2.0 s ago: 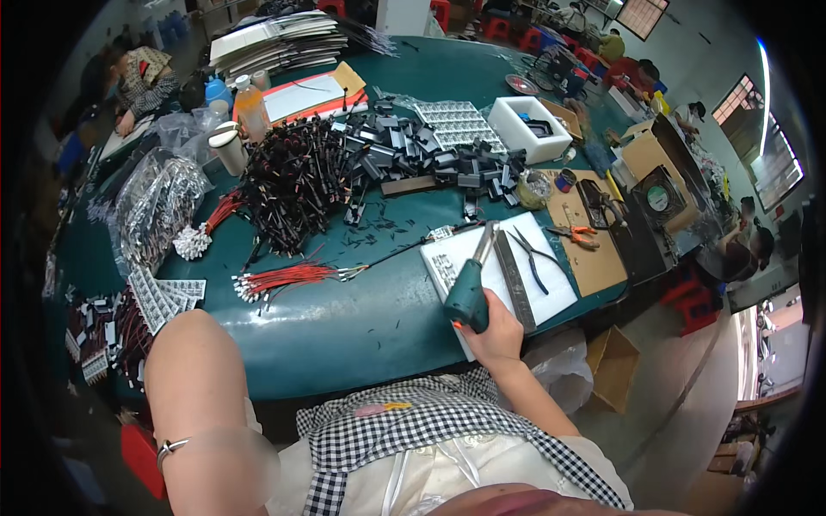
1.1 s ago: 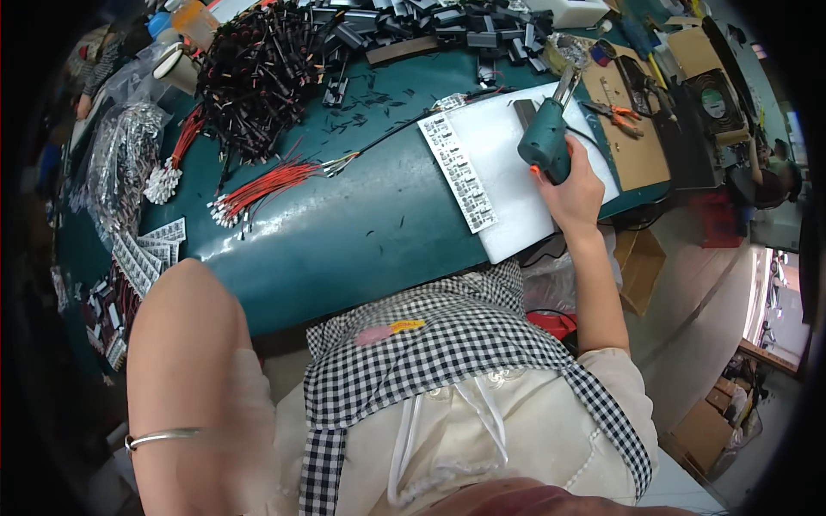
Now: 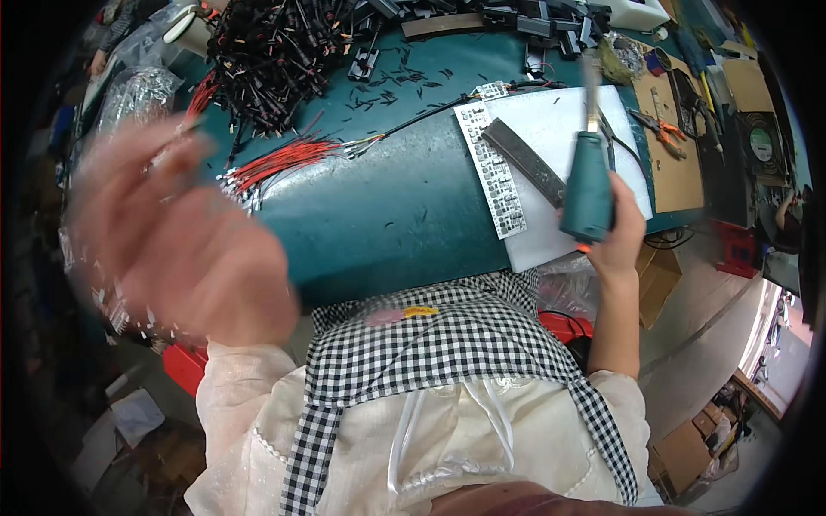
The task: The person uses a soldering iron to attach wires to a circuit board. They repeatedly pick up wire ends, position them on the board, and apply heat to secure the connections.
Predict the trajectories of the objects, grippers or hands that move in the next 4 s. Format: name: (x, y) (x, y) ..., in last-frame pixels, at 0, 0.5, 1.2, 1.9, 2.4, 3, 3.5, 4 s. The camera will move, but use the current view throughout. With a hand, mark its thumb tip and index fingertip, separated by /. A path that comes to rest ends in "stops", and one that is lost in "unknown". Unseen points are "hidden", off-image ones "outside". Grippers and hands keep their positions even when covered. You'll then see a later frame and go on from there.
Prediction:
green soldering gun: (589, 183) (632, 210) (618, 139) (583, 118) (581, 123) (586, 124) (597, 129) (589, 123)
short black connector cable: hidden (320, 38) (428, 107) (493, 189) (493, 193) (499, 194) (496, 188) (488, 180)
left hand: (216, 300)/(124, 219) (332, 38)/(326, 26) (430, 103)/(429, 88) (497, 210)/(482, 190) (497, 204)/(490, 195) (496, 196)/(495, 210) (492, 196)/(491, 189) (491, 191)/(485, 173)
right hand: (576, 206)/(598, 172) (560, 271)/(601, 211) (529, 211)/(573, 135) (509, 187)/(536, 136) (510, 193)/(540, 129) (515, 191)/(523, 156) (509, 201)/(545, 134) (508, 185)/(544, 129)

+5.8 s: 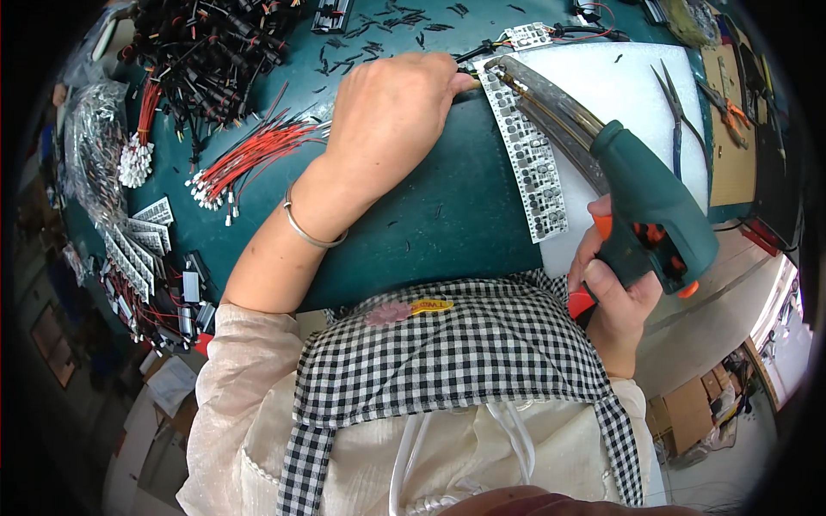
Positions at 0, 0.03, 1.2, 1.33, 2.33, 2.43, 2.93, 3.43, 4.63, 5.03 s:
green soldering gun: (638, 183) (638, 183) (659, 188) (648, 181) (665, 190) (661, 191) (635, 186) (680, 192) (655, 205) (665, 205)
left hand: (465, 82)/(444, 79) (465, 82)/(443, 79) (465, 83)/(443, 80) (466, 83)/(443, 79) (462, 85)/(445, 78) (460, 86)/(443, 79) (458, 90)/(449, 87) (457, 90)/(446, 91) (461, 76)/(448, 83) (466, 66)/(453, 94)
right hand: (583, 264)/(604, 199) (582, 263)/(604, 198) (609, 263)/(622, 189) (596, 256)/(611, 189) (612, 269)/(627, 195) (608, 269)/(623, 197) (583, 265)/(607, 204) (622, 265)/(635, 190) (601, 281)/(618, 213) (611, 280)/(630, 209)

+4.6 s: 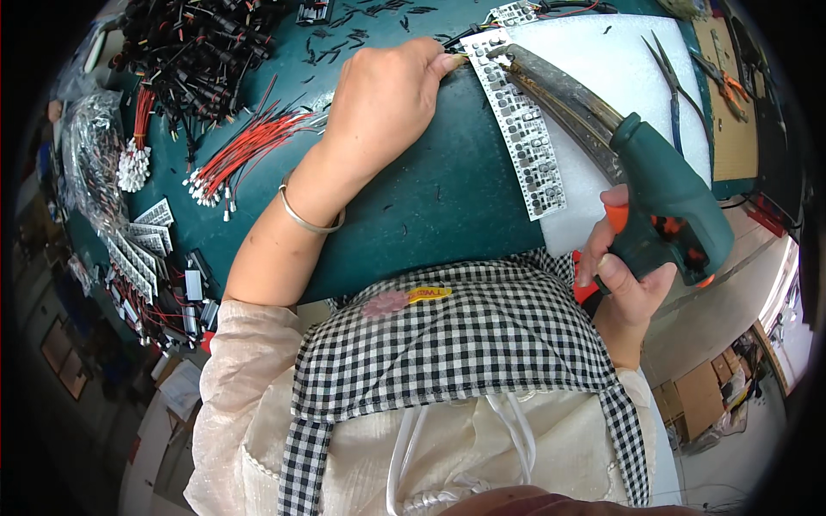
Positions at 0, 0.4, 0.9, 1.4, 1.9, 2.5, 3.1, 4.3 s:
green soldering gun: (656, 174) (665, 173) (655, 175) (639, 169) (628, 161) (675, 168) (663, 170) (629, 174)
left hand: (447, 56)/(435, 65) (451, 45)/(441, 75) (456, 56)/(436, 61) (457, 61)/(431, 60) (446, 64)/(426, 66) (436, 64)/(435, 64) (458, 65)/(442, 54) (453, 70)/(449, 53)
right hand: (604, 255)/(619, 185) (615, 253)/(630, 180) (603, 256)/(626, 184) (584, 253)/(606, 187) (579, 235)/(601, 179) (616, 249)/(641, 168) (613, 249)/(637, 171) (578, 248)/(599, 189)

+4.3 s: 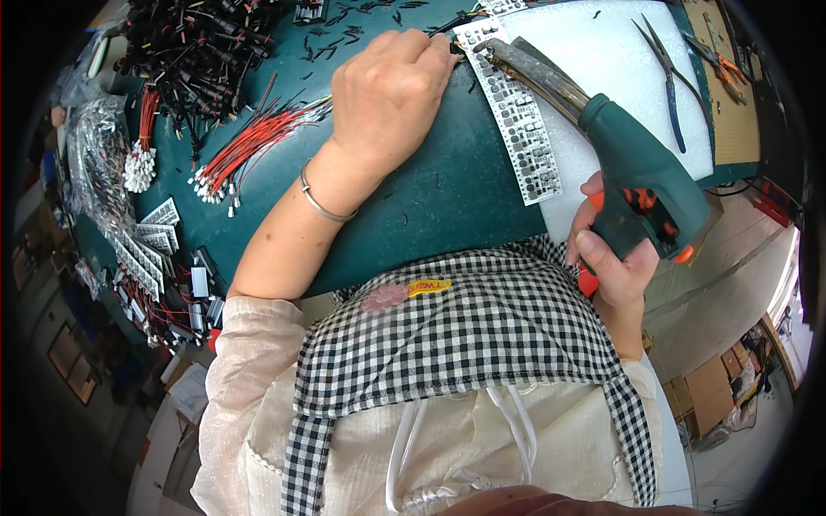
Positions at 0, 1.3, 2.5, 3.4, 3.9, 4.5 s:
green soldering gun: (627, 155) (622, 150) (687, 158) (715, 154) (721, 143) (715, 126)
short black connector cable: (454, 48) (454, 54) hidden (416, 75) stops
short black connector cable: hidden hidden hidden (464, 17) (550, 144) (560, 181)
left hand: (448, 61)/(442, 45) (433, 62)/(435, 58) (433, 57)/(416, 32) (437, 22)/(443, 25) (544, 171)/(542, 123) (557, 183)/(569, 209)
right hand: (579, 231)/(598, 173) (573, 229)/(595, 169) (629, 234)/(637, 153) (628, 222)/(662, 138) (572, 181)/(655, 111) (587, 180)/(640, 106)

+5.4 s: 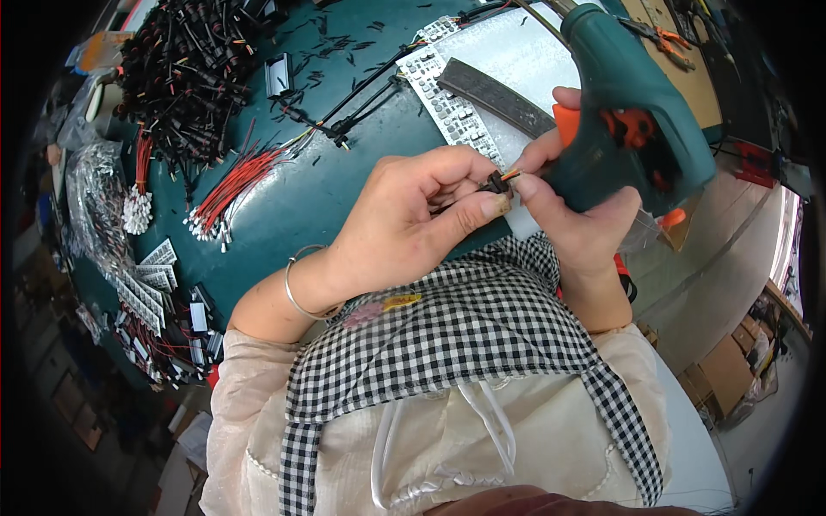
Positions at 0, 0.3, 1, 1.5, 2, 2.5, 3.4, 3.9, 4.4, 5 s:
green soldering gun: (622, 77) (620, 76) (624, 85) (624, 86) (619, 86) (613, 94) (658, 95) (622, 155) (598, 149) (566, 138)
short black connector cable: (493, 184) (491, 177) (490, 173) (487, 167) (487, 170) (478, 155) (421, 105) (397, 87) (401, 88) (405, 89)
left hand: (496, 199)/(494, 195) (496, 193)/(493, 179) (479, 160)/(496, 181) (486, 179)/(497, 190) (486, 182)/(488, 188) (479, 167)/(469, 154) (436, 144)/(431, 119) (397, 102)/(386, 94) (404, 105)/(382, 107) (403, 103)/(385, 105)
right hand: (518, 180)/(554, 91) (515, 176)/(550, 90) (513, 170)/(554, 90) (507, 176)/(548, 93) (508, 176)/(543, 93) (512, 175)/(548, 98) (575, 164)/(589, 98) (574, 242)/(584, 171) (561, 238)/(575, 165) (539, 218)/(544, 161)

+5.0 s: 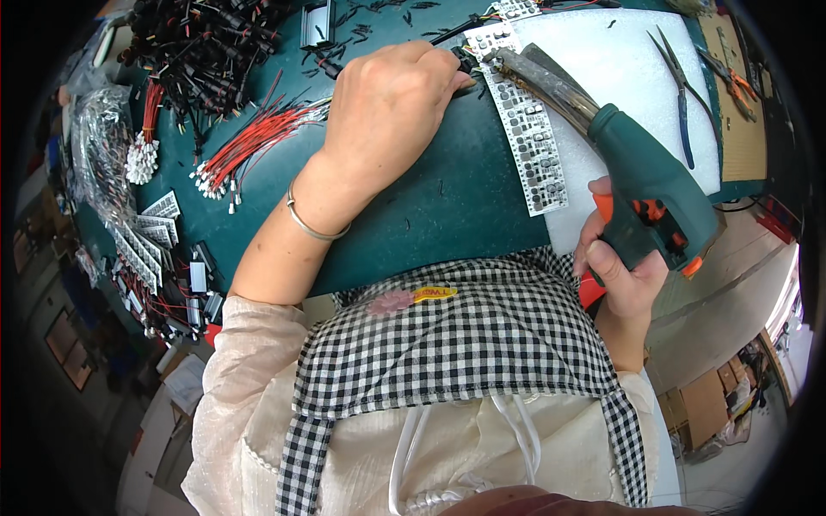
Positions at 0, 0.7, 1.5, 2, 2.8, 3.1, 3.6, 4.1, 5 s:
green soldering gun: (635, 165) (633, 168) (634, 169) (659, 180) (636, 180) (641, 182) (644, 183) (684, 182) (685, 199)
right hand: (589, 243)/(604, 181) (580, 243)/(601, 197) (584, 247)/(609, 200) (600, 260)/(633, 181) (585, 253)/(601, 208) (588, 255)/(610, 206) (588, 256)/(613, 202) (615, 259)/(645, 185) (627, 271)/(656, 190)

